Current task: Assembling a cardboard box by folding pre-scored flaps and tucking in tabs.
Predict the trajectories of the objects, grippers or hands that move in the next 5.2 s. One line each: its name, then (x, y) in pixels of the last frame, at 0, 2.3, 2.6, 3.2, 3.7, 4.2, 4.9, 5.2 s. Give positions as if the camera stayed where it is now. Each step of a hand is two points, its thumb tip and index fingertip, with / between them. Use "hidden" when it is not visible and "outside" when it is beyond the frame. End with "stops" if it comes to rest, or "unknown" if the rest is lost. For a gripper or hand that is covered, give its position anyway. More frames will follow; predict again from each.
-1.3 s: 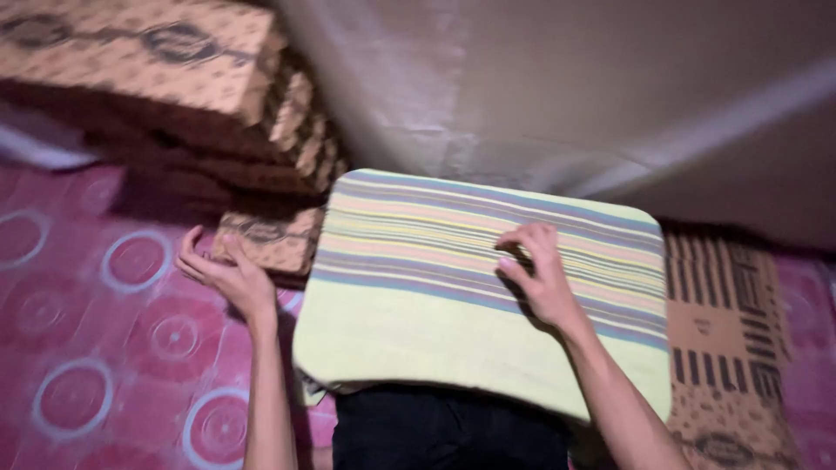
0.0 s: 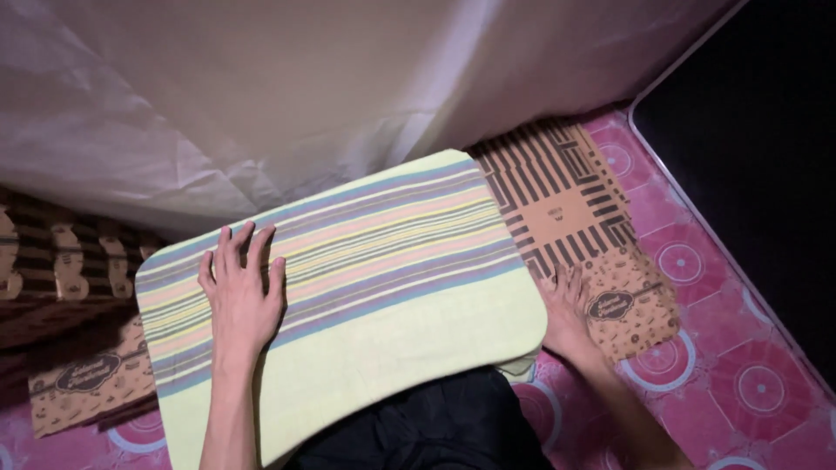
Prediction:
left hand: (283, 258)/(272, 230) (543, 331)/(534, 325) (540, 323)/(542, 316) (546, 334)/(546, 292) (554, 322)/(546, 290) (548, 313)/(533, 282) (555, 293)/(522, 273) (559, 294)/(538, 271)
right hand: (524, 322)/(528, 271) (554, 301)/(543, 279) (555, 303)/(540, 287) (561, 311)/(544, 274) (573, 292)/(564, 264) (566, 296)/(559, 270) stops

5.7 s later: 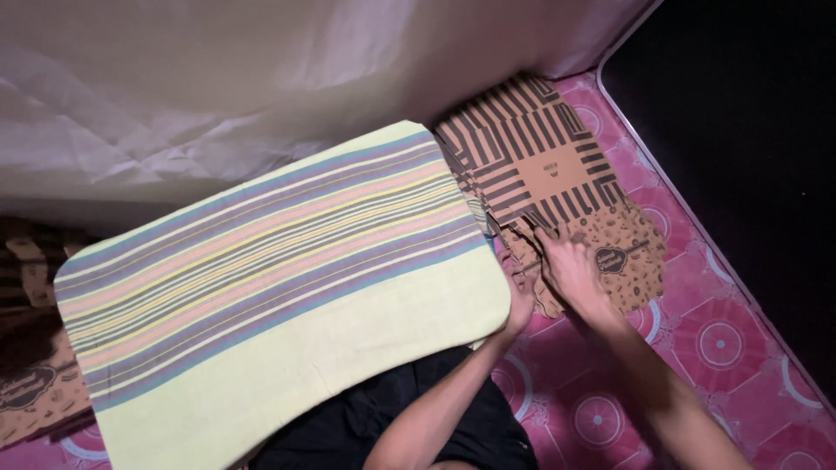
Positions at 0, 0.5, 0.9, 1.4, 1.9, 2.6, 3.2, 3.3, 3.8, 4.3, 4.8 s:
printed brown cardboard box blank: hidden hidden hidden hidden hidden hidden hidden hidden hidden (556, 295) (568, 331)
left hand: (526, 271)/(504, 251) (529, 289)/(513, 253) (532, 285)/(520, 251) (531, 275)/(510, 244) (548, 271)/(526, 258) (550, 265)/(530, 254) (544, 267)/(528, 256) (542, 270)/(527, 255) (545, 267)/(535, 249) (561, 348)/(564, 339) (576, 388)/(584, 373)

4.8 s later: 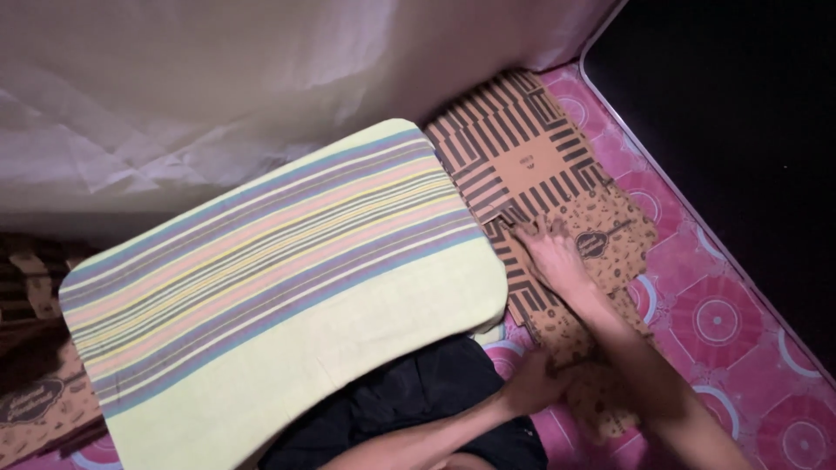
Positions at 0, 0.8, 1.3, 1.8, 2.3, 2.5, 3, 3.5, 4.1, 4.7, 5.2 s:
printed brown cardboard box blank: (564, 320) (613, 347) (645, 284) (683, 212) (532, 195) (535, 195) (534, 199) (541, 206) (560, 198) (565, 161) (343, 199)
left hand: (576, 376)/(583, 361) (589, 411)/(606, 391) unknown
right hand: (534, 247)/(518, 226) (668, 349)/(665, 331) unknown

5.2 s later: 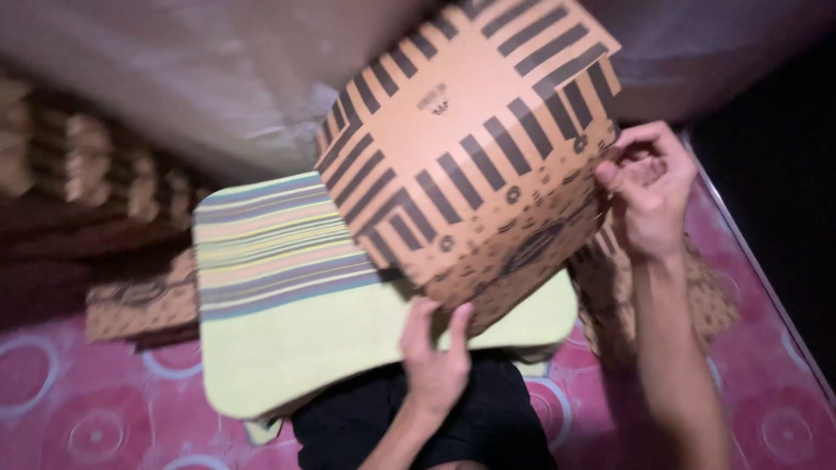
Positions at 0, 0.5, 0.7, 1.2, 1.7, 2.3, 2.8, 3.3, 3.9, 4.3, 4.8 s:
printed brown cardboard box blank: (483, 176) (367, 322) (300, 243) (344, 231) (345, 230) (341, 217) (338, 218) (336, 218) stops
left hand: (467, 312)/(450, 305) (259, 382)/(207, 337) (191, 291)/(151, 246) (256, 221)/(244, 192) (331, 383)/(318, 325) (291, 309)/(275, 294) (304, 320)/(298, 292) (320, 320)/(306, 278) (329, 308)/(315, 273) (384, 297)/(361, 267) (410, 309)/(422, 258)
right hand: (599, 176)/(621, 148) (519, 237)/(474, 177) (467, 201)/(438, 127) (417, 196)/(408, 157) (451, 341)/(415, 299) (448, 262)/(443, 246) (439, 275)/(426, 248) (422, 274)/(406, 242) (416, 281)/(403, 241) (420, 286)/(410, 231) (421, 289)/(420, 219)

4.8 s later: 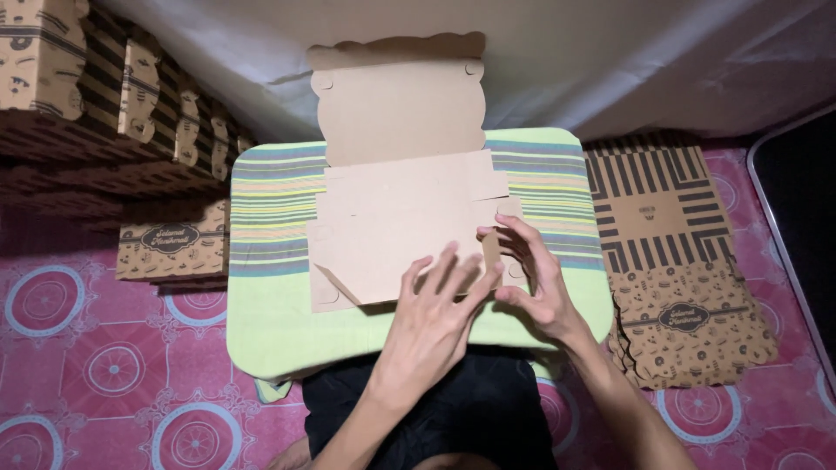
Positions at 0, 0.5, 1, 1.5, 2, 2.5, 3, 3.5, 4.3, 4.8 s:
left hand: (471, 313)/(497, 263) (478, 306)/(491, 266) (490, 292)/(496, 271) (483, 302)/(493, 279) (484, 303)/(496, 280) (481, 292)/(490, 282) (478, 280)/(478, 247) (480, 283)/(482, 256) (463, 282)/(473, 268) (384, 303)/(372, 284)
right hand: (492, 297)/(497, 218) (528, 273)/(541, 239) (511, 271)/(532, 239) (509, 278)/(525, 246) (507, 280)/(521, 246) (503, 282)/(519, 250) (500, 275)/(516, 240) (495, 288)/(489, 276) (499, 284)/(493, 285) (496, 280)/(492, 272)

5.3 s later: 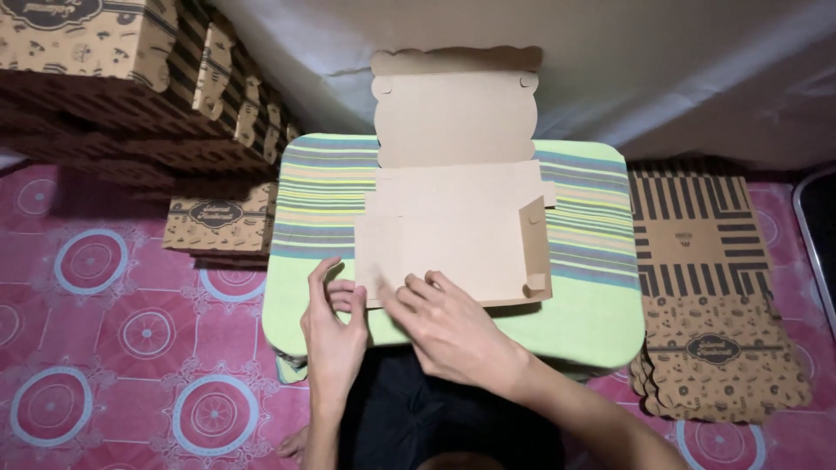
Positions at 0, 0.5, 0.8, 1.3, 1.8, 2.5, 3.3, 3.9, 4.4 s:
left hand: (361, 295)/(336, 259) (395, 293)/(370, 257) (407, 299)/(383, 261) (408, 297)/(378, 258) (408, 295)/(371, 257) (411, 300)/(378, 259) (416, 300)/(407, 287) (407, 304)/(410, 296) (408, 308)/(407, 295)
right hand: (416, 330)/(385, 287) (417, 316)/(408, 271) (421, 317)/(414, 267) (419, 319)/(411, 273) (418, 321)/(408, 283) (418, 321)/(409, 286) (426, 313)/(414, 288) (424, 312)/(412, 287) (430, 315)/(405, 292)

